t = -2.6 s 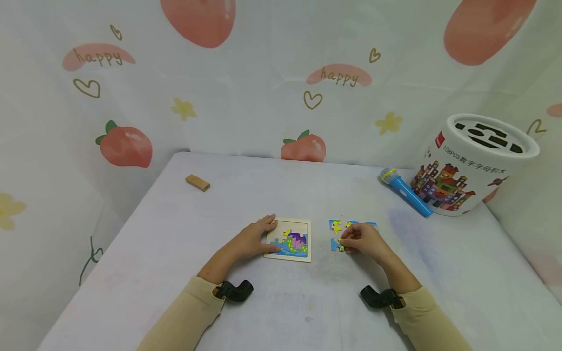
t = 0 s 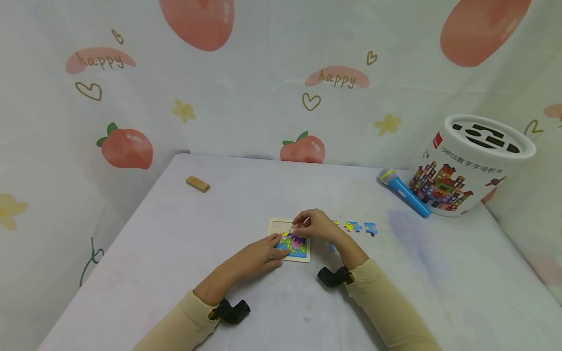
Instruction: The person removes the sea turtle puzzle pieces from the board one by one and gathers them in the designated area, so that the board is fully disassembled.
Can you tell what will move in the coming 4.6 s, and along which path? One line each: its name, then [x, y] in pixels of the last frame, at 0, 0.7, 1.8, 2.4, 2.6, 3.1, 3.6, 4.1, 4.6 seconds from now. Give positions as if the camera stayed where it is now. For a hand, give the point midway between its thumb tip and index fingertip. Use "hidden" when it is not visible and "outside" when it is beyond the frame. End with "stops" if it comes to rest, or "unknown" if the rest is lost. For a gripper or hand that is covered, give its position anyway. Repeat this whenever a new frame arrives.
yellow and green puzzle piece: [288, 239] [288, 239] [288, 238] [287, 238] [288, 238] [296, 239] [313, 240] [332, 243] [345, 245]
right hand: [291, 231] [285, 234] [285, 232] [283, 232] [284, 233] [293, 232] [311, 233] [330, 237] [347, 238]

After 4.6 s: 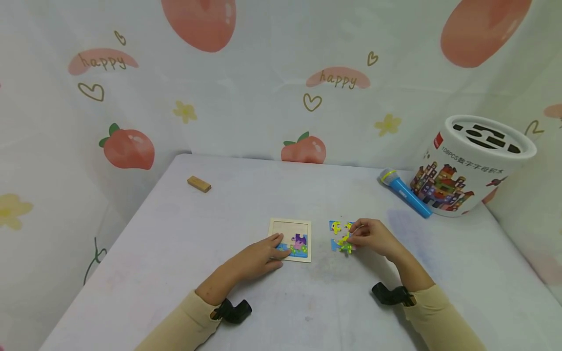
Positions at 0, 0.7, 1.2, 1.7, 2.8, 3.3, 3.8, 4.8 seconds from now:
right hand: [348, 238] [355, 240] [356, 241] [355, 245] [353, 241] [324, 236] [301, 235] [298, 237]

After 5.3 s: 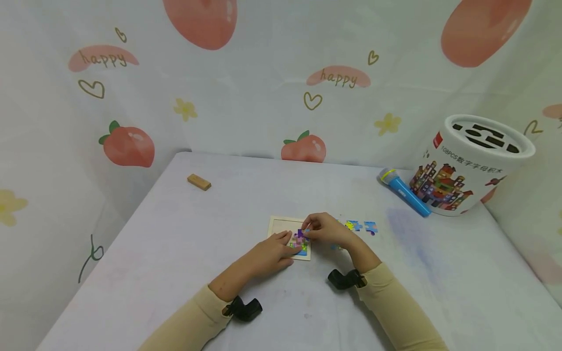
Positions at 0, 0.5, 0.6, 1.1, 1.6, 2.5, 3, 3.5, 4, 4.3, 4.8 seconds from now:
purple puzzle piece: [300, 236] [314, 234] [317, 234] [338, 236] [357, 236] [373, 245] stops
right hand: [301, 234] [314, 232] [317, 233] [339, 234] [358, 234] [374, 243] [376, 246] [377, 248] [376, 249] [376, 248] [371, 247]

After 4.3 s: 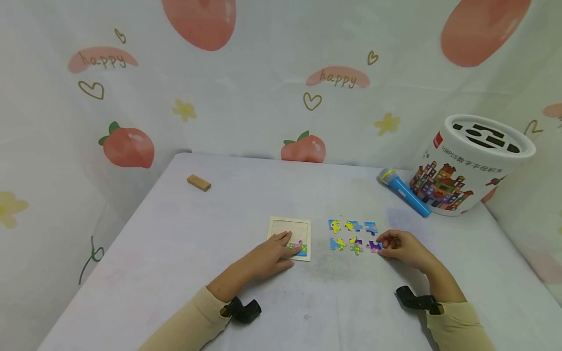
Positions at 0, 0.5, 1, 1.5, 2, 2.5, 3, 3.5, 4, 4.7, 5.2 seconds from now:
blue corner puzzle piece: hidden [276, 247] [276, 247] [276, 247] [276, 247] [276, 247] [275, 246] [275, 246] [275, 245] [293, 243] [318, 248]
left hand: [295, 258] [287, 241] [275, 231] [274, 239] stops
right hand: [376, 249] [371, 247] [351, 247] [319, 242] [292, 238] [275, 240] [273, 245] [273, 243] [273, 240] [290, 238] [315, 243]

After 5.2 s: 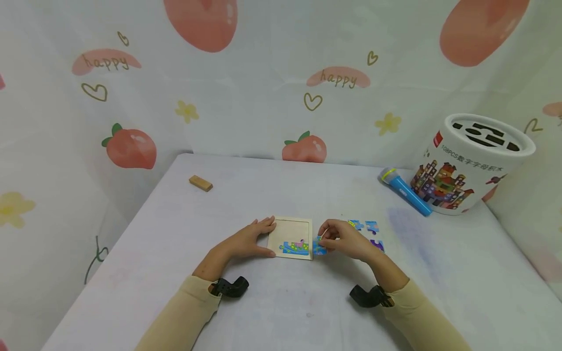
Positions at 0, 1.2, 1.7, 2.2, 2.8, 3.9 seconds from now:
blue corner puzzle piece: [320, 247] [340, 262] stops
right hand: [317, 242] [338, 258] [342, 260] [342, 266] [341, 264] [309, 248]

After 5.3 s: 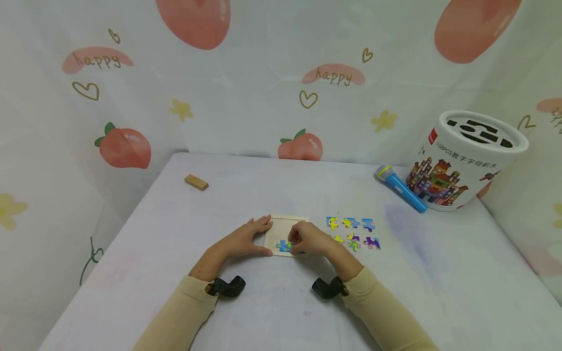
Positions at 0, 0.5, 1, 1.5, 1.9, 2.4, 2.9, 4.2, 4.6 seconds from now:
blue edge puzzle piece with green patch: [284, 246] [284, 246] [284, 245] [290, 243] [301, 243] [316, 245] [329, 250] [354, 260] [355, 261]
right hand: [287, 249] [287, 248] [286, 244] [292, 242] [304, 243] [320, 245] [333, 247] [356, 259] [358, 260]

